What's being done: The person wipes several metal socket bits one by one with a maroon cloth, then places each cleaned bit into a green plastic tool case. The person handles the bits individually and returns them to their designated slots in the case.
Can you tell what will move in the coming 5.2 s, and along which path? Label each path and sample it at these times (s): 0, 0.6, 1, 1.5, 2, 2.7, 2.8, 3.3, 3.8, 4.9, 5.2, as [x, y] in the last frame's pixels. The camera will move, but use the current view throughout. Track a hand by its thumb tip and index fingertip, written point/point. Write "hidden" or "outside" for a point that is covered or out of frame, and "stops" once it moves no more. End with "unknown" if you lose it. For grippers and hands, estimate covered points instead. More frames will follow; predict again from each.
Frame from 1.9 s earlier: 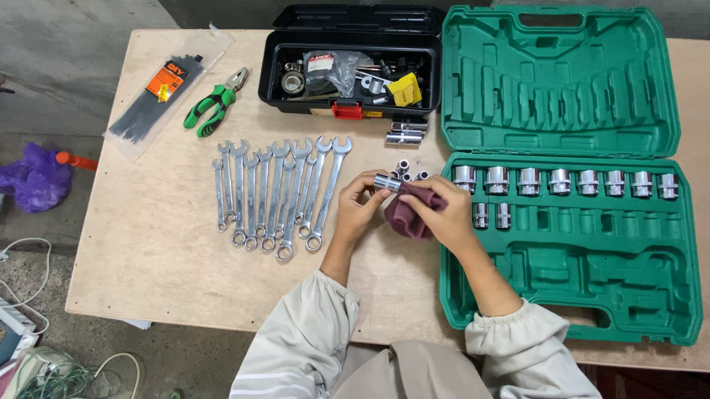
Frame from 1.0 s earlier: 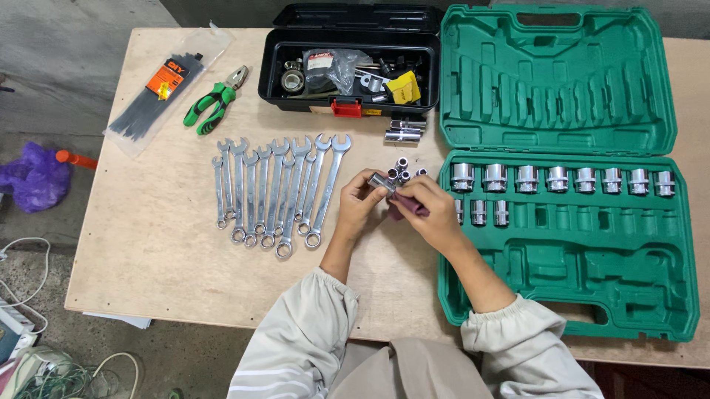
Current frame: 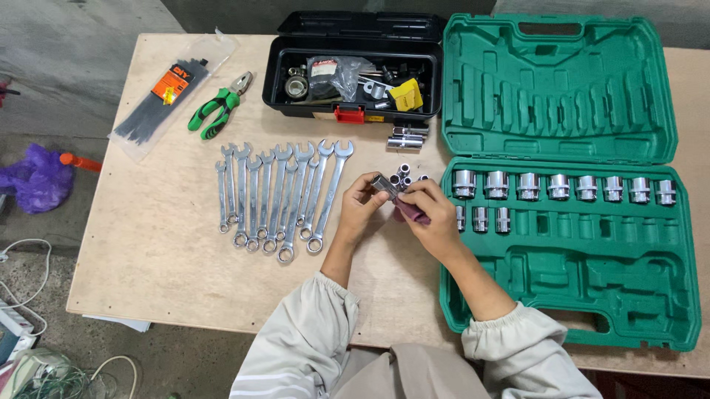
maroon cloth: [412, 211] [417, 198] [414, 202] [415, 202] [420, 198] [403, 190] [400, 192] [409, 192] [405, 214] [382, 236] [390, 239]
chrome socket bit: [385, 186] [383, 189] [384, 187] [388, 192] [390, 185] [381, 177] [376, 176] [391, 186] [398, 192] [360, 176] [378, 186]
left hand: [386, 195]/[384, 177] [381, 196]/[386, 190] [382, 196]/[378, 176] [381, 185]/[385, 191] [389, 196]/[389, 174] [383, 189]/[372, 173] [378, 187]/[368, 174] [395, 199]/[387, 187] [399, 201]/[396, 182] [350, 174]/[356, 170] [364, 178]/[381, 176]
right hand: [401, 207]/[403, 196] [408, 198]/[408, 182] [403, 200]/[402, 186] [403, 201]/[403, 189] [409, 194]/[413, 183] [404, 193]/[400, 167] [401, 196]/[398, 168] [405, 191]/[401, 166] [402, 199]/[397, 181] [387, 256]/[377, 223] [393, 201]/[394, 176]

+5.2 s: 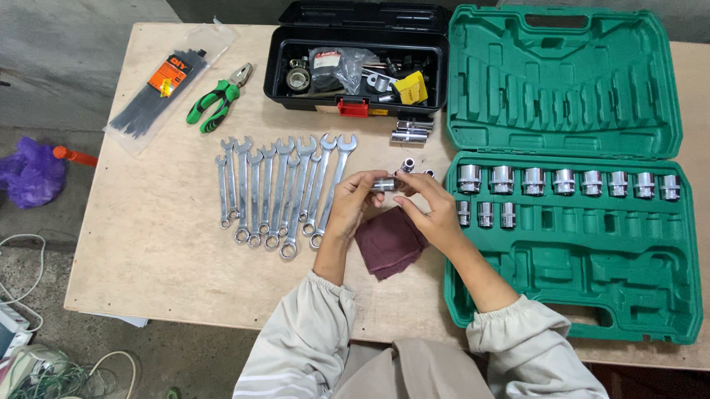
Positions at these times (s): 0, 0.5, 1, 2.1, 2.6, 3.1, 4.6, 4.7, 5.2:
maroon cloth: [389, 242] [389, 242] [389, 242] [389, 242] [389, 242] [389, 242] [381, 225] [390, 218] [398, 216]
chrome socket bit: [384, 184] [393, 181] [428, 179] hidden [524, 218] stops
chrome socket bit: [400, 175] [400, 175] [400, 175] [400, 175] [400, 175] hidden [366, 165] [371, 170] [390, 185]
left hand: [369, 175]/[386, 174] [374, 176]/[383, 174] [413, 171]/[418, 171] [537, 201]/[545, 188] [643, 338]/[694, 345] [445, 193]/[456, 182] [376, 178]/[361, 159] [378, 184]/[368, 162] [391, 206]/[384, 173]
right hand: [398, 199]/[400, 174] [404, 196]/[409, 181] [434, 197]/[444, 186] [565, 216]/[558, 209] [539, 126]/[542, 126] [407, 224]/[399, 166] [386, 223]/[386, 213] [401, 209]/[398, 196] [401, 197]/[399, 182]

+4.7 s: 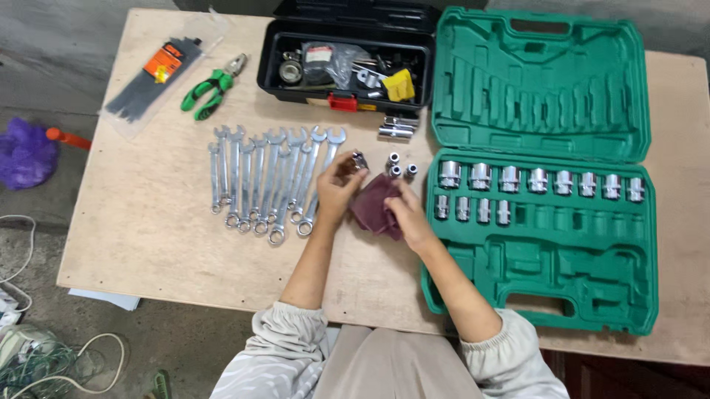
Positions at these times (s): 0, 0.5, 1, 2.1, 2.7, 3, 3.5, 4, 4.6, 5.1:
maroon cloth: [377, 207] [384, 205] [381, 203] [385, 215] [378, 200] [384, 195] stops
chrome socket bit: [359, 161] [378, 176] [371, 177] [380, 188] [369, 181] [367, 180] [379, 186] stops
left hand: [366, 174]/[357, 153] [378, 196]/[372, 164] [377, 189]/[370, 161] [379, 202]/[381, 174] [376, 190]/[362, 168] [372, 194]/[362, 170] [381, 198]/[371, 173] [384, 200]/[371, 173] [382, 203]/[371, 174] [379, 198]/[369, 170]
right hand: [388, 199]/[385, 186] [388, 187]/[386, 173] [386, 185]/[381, 172] [384, 190]/[378, 181] [380, 198]/[379, 169] [392, 202]/[379, 173] [388, 199]/[383, 165] [394, 198]/[382, 175] stops

